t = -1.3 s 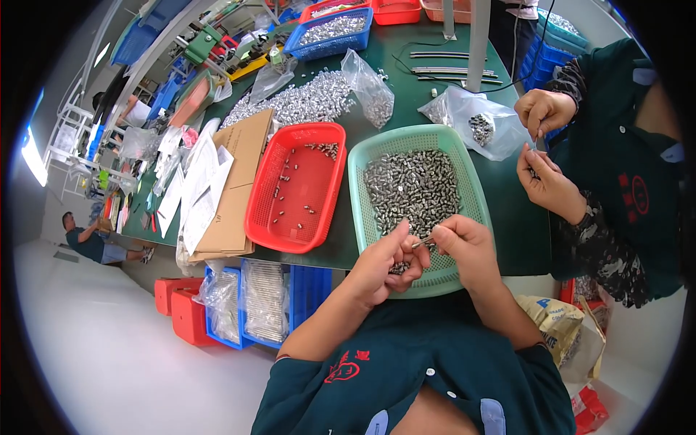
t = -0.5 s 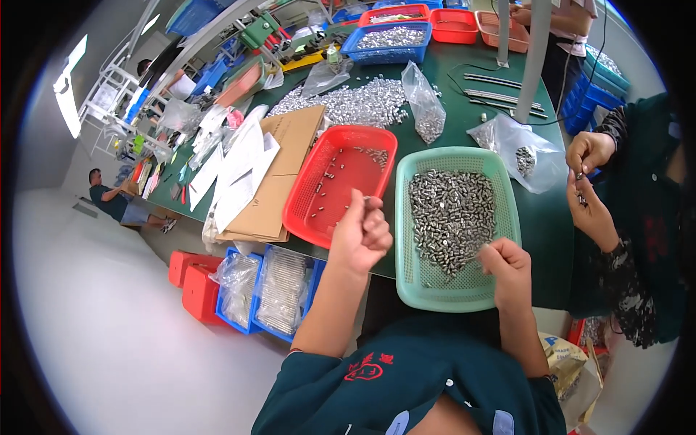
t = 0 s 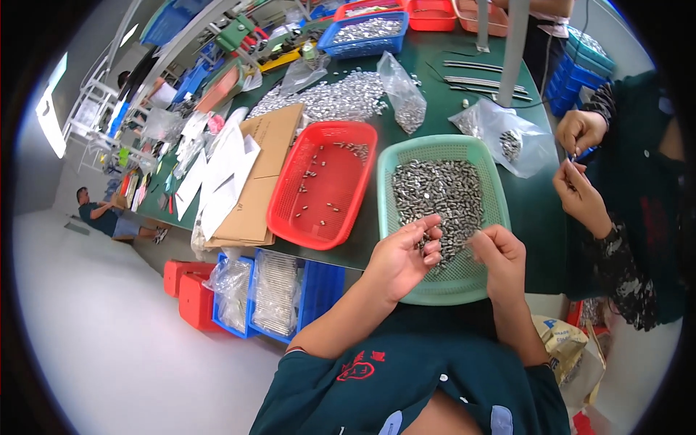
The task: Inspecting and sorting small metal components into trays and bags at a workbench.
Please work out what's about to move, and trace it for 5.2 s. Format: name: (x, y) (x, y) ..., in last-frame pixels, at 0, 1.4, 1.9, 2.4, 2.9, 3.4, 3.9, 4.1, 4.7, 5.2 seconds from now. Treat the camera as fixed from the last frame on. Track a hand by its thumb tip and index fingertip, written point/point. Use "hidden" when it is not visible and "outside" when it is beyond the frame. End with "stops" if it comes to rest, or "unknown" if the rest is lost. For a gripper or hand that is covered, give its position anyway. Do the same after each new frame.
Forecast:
thin metal pin: (465, 244) hidden (457, 242) (447, 249) (447, 248) (447, 246) (443, 251) (445, 249) (453, 243) (456, 240)
handful of small metal parts: (421, 246) (429, 270) (418, 259) (432, 259) (427, 262) (422, 261) (424, 268) (426, 270) (419, 261) (420, 259)
left hand: (422, 225)/(435, 220) (433, 240)/(433, 251) (422, 241)/(435, 239) (429, 243)/(436, 245) (429, 239)/(442, 244) (423, 246)/(437, 242) (429, 248)/(435, 248) (431, 247)/(438, 251) (423, 236)/(436, 239) (429, 241)/(431, 249)
right hand: (476, 235)/(473, 242) (447, 253)/(452, 255) (475, 236)/(482, 243) (456, 250)/(460, 253) (451, 247)/(456, 249) (459, 244)/(467, 246) (453, 246)/(457, 249) (446, 251)/(451, 256) (465, 240)/(472, 244) (450, 248)/(458, 249)

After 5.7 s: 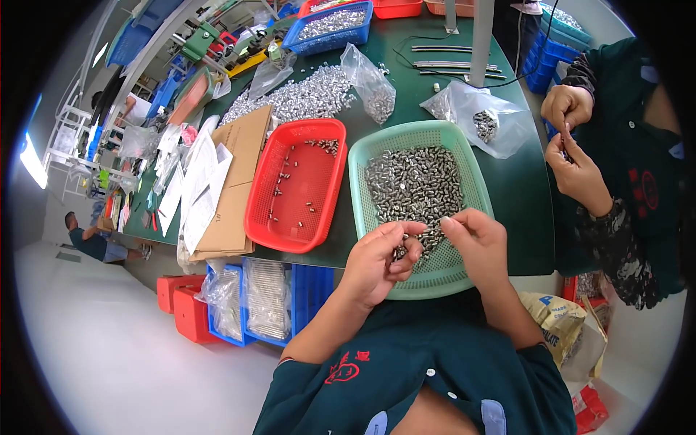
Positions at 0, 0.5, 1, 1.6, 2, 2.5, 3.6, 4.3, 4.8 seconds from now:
thin metal pin: (435, 226) (423, 241) (426, 242) (428, 245) (455, 225) (435, 234) hidden (421, 244) (424, 240)
handful of small metal parts: (399, 251) (402, 259) (400, 268) (395, 256) (392, 248) (388, 239) (407, 264) (402, 258) (411, 262)
left hand: (399, 225)/(415, 231) (406, 232)/(408, 240) (410, 233)/(409, 251) (415, 236)/(421, 247) (334, 198)/(348, 208) (383, 222)/(394, 216) (412, 234)/(416, 243) (404, 229)/(414, 239) (417, 233)/(423, 235)
right hand: (443, 222)/(448, 232) (431, 240)/(440, 242) (425, 248)/(435, 248) (436, 242)/(442, 240) (465, 224)/(463, 229) (442, 234)/(442, 236) (430, 241)/(430, 248) stops

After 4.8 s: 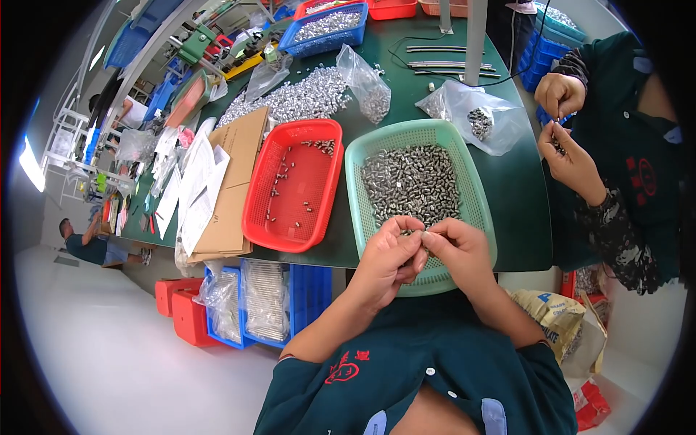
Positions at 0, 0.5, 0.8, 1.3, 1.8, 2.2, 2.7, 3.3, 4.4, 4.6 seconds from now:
thin metal pin: (421, 237) (424, 233) (428, 237) (424, 236) (429, 232) (433, 229) (430, 233) (427, 238) (436, 236) (435, 233)
handful of small metal parts: (408, 259) (398, 239) (400, 250) (406, 256) (408, 256) (402, 247) (412, 244) (416, 241) (377, 224) (371, 222)
left hand: (413, 230)/(419, 232) (395, 227)/(401, 221) (400, 228)/(408, 226) (405, 231)/(406, 240) (412, 229)/(416, 233) (402, 234)/(408, 227) (405, 230)/(409, 236) (411, 236)/(413, 235) (311, 190)/(314, 182) (365, 212)/(373, 200)
right hand: (425, 237)/(428, 242) (439, 227)/(446, 227) (438, 232)/(443, 231) (432, 233)/(436, 233) (429, 233)/(428, 236) (449, 222)/(458, 226) (427, 243)/(432, 242) (437, 237)/(444, 237) (443, 230)/(446, 236) (440, 232)/(444, 237)

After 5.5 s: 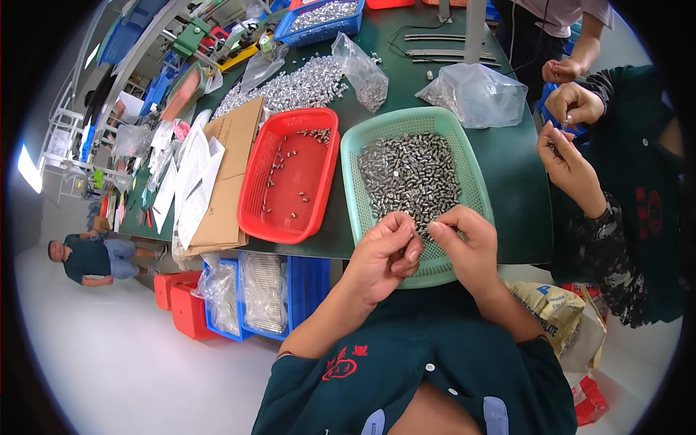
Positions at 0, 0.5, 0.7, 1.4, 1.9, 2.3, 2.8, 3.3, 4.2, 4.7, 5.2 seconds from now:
handful of small metal parts: (407, 247) (418, 238) (418, 237) (418, 234) (412, 240) (409, 238) (406, 235) (410, 238) (408, 230) (408, 225) (408, 222)
left hand: (406, 222)/(408, 229) (412, 226)/(414, 232) (415, 227)/(414, 232) (409, 223)/(410, 226) (408, 227)/(406, 228) (396, 220)/(401, 225) (401, 224)/(407, 219) (408, 230)/(410, 224) (307, 177)/(311, 178) (390, 212)/(392, 222) (398, 218)/(402, 223)

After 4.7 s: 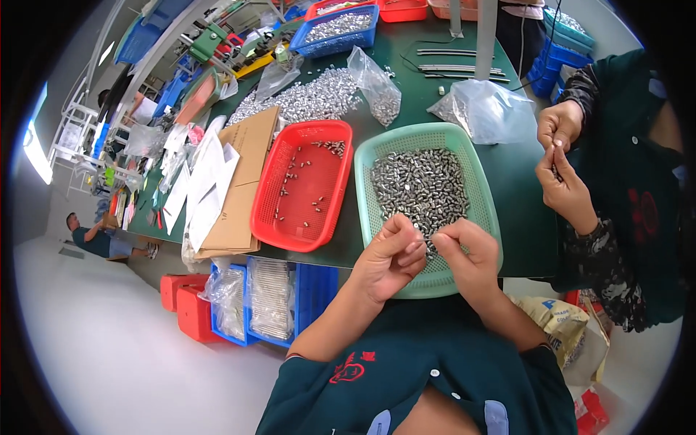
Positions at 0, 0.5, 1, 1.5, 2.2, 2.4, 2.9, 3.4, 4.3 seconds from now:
thin metal pin: (428, 240) (432, 238) (440, 236) (432, 246) (430, 238) (429, 236) (451, 246) hidden hidden
clear plastic bag of metal parts: (486, 112) (486, 112) (486, 112) (486, 112) (486, 112) (486, 112) (486, 112) (501, 122) (472, 116)
left hand: (403, 225)/(404, 234) (409, 231)/(413, 236) (393, 218)/(414, 218) (406, 243)/(415, 208) (416, 248)/(421, 203) (412, 234)/(423, 206) (405, 221)/(412, 202) (494, 121)/(499, 118) (484, 123)/(476, 113)
right hand: (436, 238)/(440, 241) (440, 237)/(445, 239) (448, 232)/(447, 243) (440, 245)/(445, 242) (427, 251)/(432, 248) (439, 233)/(435, 241) (460, 247)/(469, 251) (468, 261)/(473, 262) (472, 268)/(478, 268)

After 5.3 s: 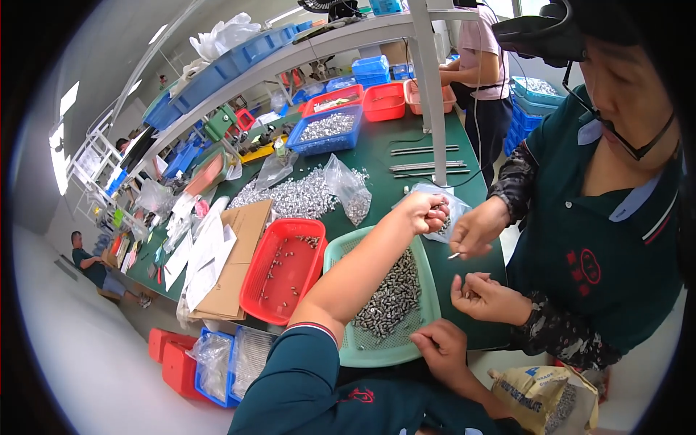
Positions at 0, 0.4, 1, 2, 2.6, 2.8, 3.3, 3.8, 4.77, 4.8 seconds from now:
handful of small metal parts: (438, 212) (385, 244) (356, 337) stops
left hand: (442, 197)/(445, 201) (390, 230)/(394, 240) (363, 315)/(366, 331) (365, 319)/(368, 335) (358, 316)/(357, 339) (359, 316)/(357, 338) (362, 318)/(365, 338) (358, 316)/(379, 320) (359, 323)/(380, 307) (360, 322)/(381, 307)
right hand: (414, 337)/(419, 337) (415, 334)/(420, 335) (386, 319)/(391, 321) (378, 322)/(381, 325) (379, 318)/(386, 318) (376, 320)/(382, 320) (375, 319)/(377, 321) (391, 310)/(398, 310) (376, 321)/(381, 320) (375, 322)/(380, 321)

